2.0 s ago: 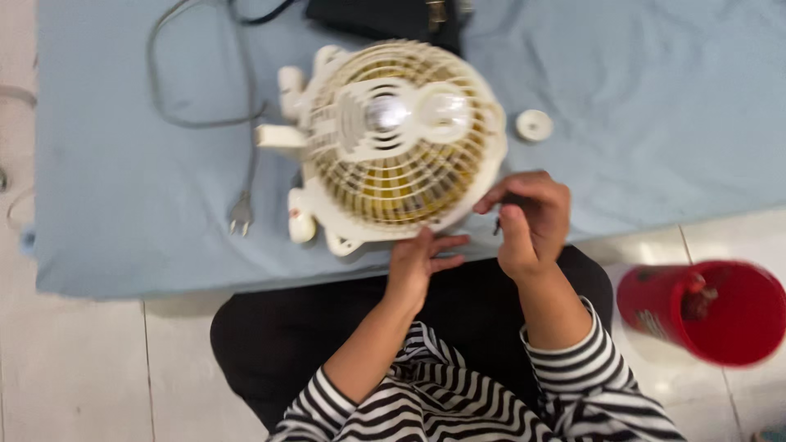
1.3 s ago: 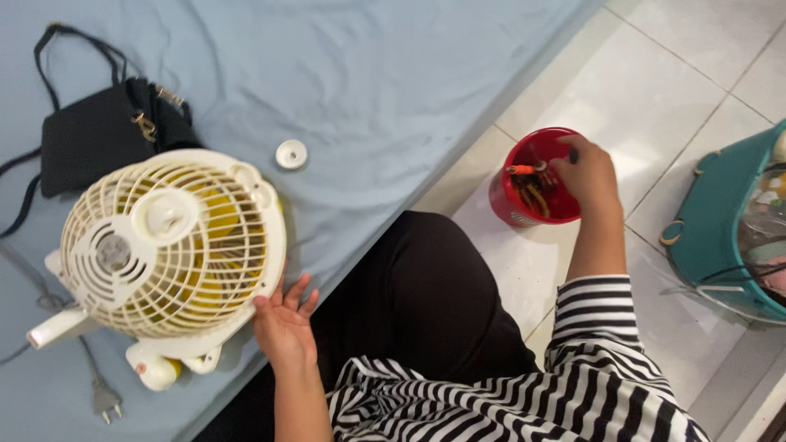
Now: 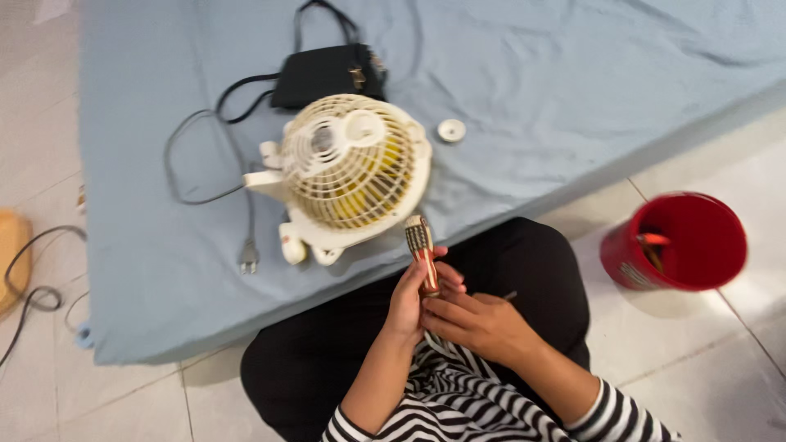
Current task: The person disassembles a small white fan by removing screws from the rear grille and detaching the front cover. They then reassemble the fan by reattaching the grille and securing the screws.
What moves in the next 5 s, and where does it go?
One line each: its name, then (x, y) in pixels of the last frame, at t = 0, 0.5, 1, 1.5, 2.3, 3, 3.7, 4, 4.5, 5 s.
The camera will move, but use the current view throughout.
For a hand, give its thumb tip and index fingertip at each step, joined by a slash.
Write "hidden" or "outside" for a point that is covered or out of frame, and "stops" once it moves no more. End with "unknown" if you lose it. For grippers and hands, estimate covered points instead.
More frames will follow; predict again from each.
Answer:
small white fan with yellow blades: (350, 169) (350, 169) (350, 169) (343, 171) (340, 170) (331, 170) (321, 167) (319, 166) (306, 157) (306, 157)
American flag handle screwdriver: (422, 254) (410, 246) (411, 174) (394, 176) (372, 179) (374, 185) (383, 178) (391, 177) (462, 146) (488, 126)
small black screwdriver: (508, 296) hidden hidden hidden hidden hidden (410, 181) (418, 181) (442, 177) (465, 173)
small metal screw: hidden hidden (394, 225) hidden hidden hidden hidden hidden (408, 230) (423, 217)
left hand: (421, 259)/(447, 252) (422, 275)/(397, 265) (391, 252)/(404, 241) (378, 244)/(405, 233) (382, 245)/(407, 235) (381, 244)/(407, 235) (380, 242)/(404, 234) (380, 243)/(406, 234) (390, 239)/(412, 230) (412, 212)/(420, 213)
right hand: (447, 324)/(428, 318) (404, 273)/(416, 217) (407, 185)/(453, 129) (393, 202)/(418, 146) (365, 223)/(380, 140) (370, 206)/(377, 146) (385, 196)/(396, 143) (392, 193)/(412, 137) (451, 162)/(519, 106) (481, 138)/(543, 86)

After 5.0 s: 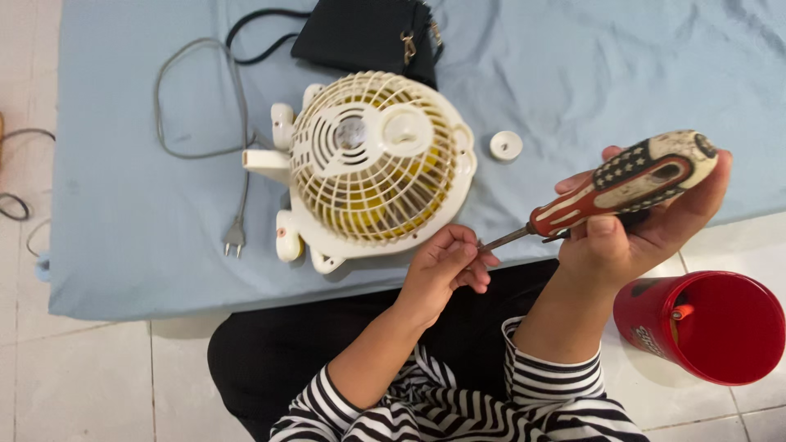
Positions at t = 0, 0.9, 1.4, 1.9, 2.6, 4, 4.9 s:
small white fan with yellow blades: (375, 162) (375, 162) (375, 162) (375, 162) (379, 172) (326, 201) (343, 198)
American flag handle screwdriver: (614, 190) outside outside outside (686, 177) (434, 167) (434, 167)
small black screwdriver: (559, 236) (619, 239) (623, 239) (623, 240) (618, 230) (633, 159) (546, 166)
small metal screw: (478, 250) hidden hidden hidden (504, 159) hidden hidden
left hand: (468, 244)/(476, 246) (510, 159)/(521, 153) (489, 140)/(499, 129) (489, 149)/(501, 121) (410, 244)/(439, 233) (377, 288)/(335, 270) (313, 279)/(295, 238)
right hand: (603, 207)/(714, 165) (694, 190)/outside (698, 192)/outside (695, 194)/outside (670, 175)/(719, 157) (604, 133)/(614, 157) (549, 163)/(579, 134)

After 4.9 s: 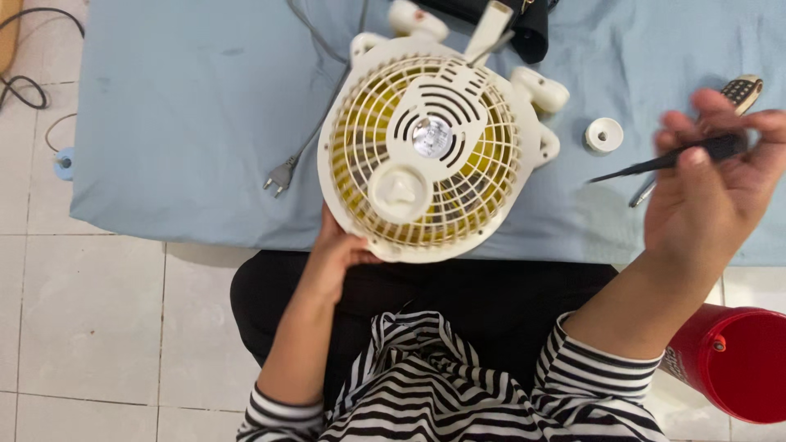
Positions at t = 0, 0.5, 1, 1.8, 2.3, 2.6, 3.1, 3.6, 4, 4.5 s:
small white fan with yellow blades: (426, 153) (415, 142) (418, 147) (419, 147) (418, 143) (417, 143) (417, 139) stops
small black screwdriver: (682, 156) (551, 227) (481, 239) (467, 239) (460, 236) (457, 234) (458, 234) (471, 229) (461, 231) (475, 226)
left hand: (366, 235)/(347, 187) (405, 270)/(368, 240) (440, 247)/(456, 231) (440, 247)/(457, 235) (434, 237)/(452, 228) (433, 234)/(453, 229) (434, 231)/(449, 219) stops
right hand: (689, 153)/(743, 124) (521, 237)/(569, 208) (467, 249)/(500, 227) (457, 255)/(480, 234) (459, 246)/(465, 226) (458, 247)/(466, 227) (475, 241)/(472, 234) (460, 239)/(484, 216) (472, 241)/(471, 231) (464, 239)/(486, 209)

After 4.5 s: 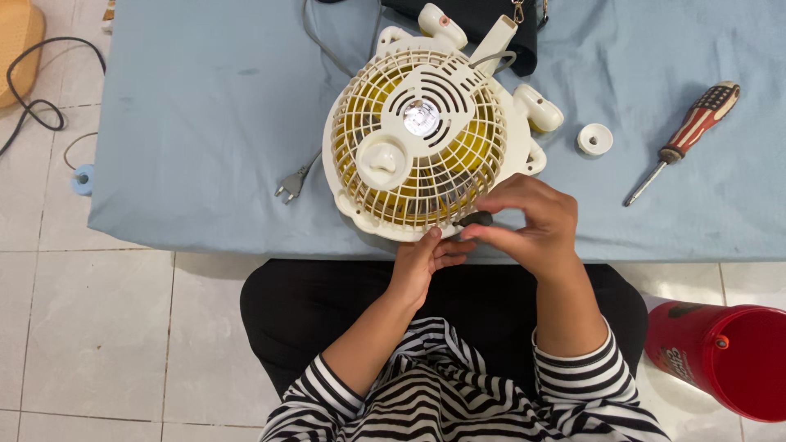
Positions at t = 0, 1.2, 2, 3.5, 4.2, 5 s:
right hand: (465, 232)/(485, 202) (479, 222)/(476, 210) (473, 230)/(473, 219) (466, 222)/(472, 202) (456, 231)/(470, 210) (465, 224)/(472, 206)

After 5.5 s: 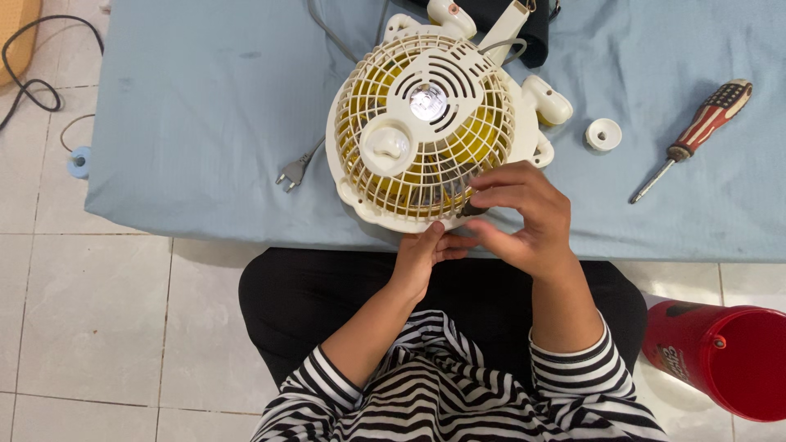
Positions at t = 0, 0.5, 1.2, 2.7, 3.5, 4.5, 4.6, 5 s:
American flag handle screwdriver: (698, 130) (698, 130) (698, 130) (703, 126) (593, 159) (501, 184) (501, 184) (505, 192)
small black screwdriver: (472, 207) (474, 205) (475, 203) (569, 164) stops
right hand: (465, 219)/(478, 196) (462, 218)/(484, 194) (480, 206)/(485, 189) (694, 130)/(738, 120) (544, 198)/(658, 153) (481, 210)/(547, 172) (481, 210)/(547, 172) (491, 212)/(546, 162)

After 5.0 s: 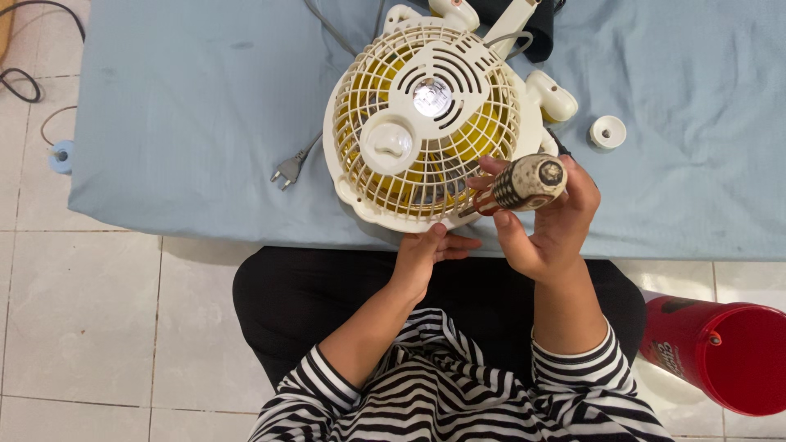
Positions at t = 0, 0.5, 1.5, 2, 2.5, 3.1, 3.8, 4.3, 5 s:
American flag handle screwdriver: (516, 189) (515, 191) (526, 190) (617, 147) (659, 134) outside outside outside outside
small metal screw: hidden hidden hidden (475, 212) (495, 219) hidden hidden (578, 131) (605, 126)
left hand: (438, 222)/(459, 216) (439, 221)/(460, 215) (438, 220)/(458, 211) (439, 219)/(461, 213) (488, 218)/(508, 221) (566, 190)/(568, 179) (565, 126)/(567, 128) (559, 129)/(567, 128) (460, 219)/(441, 176)
right hand: (498, 208)/(557, 158) (476, 217)/(568, 171) (486, 216)/(580, 166) (580, 169)/(701, 126) (633, 152)/(725, 105) outside outside outside outside

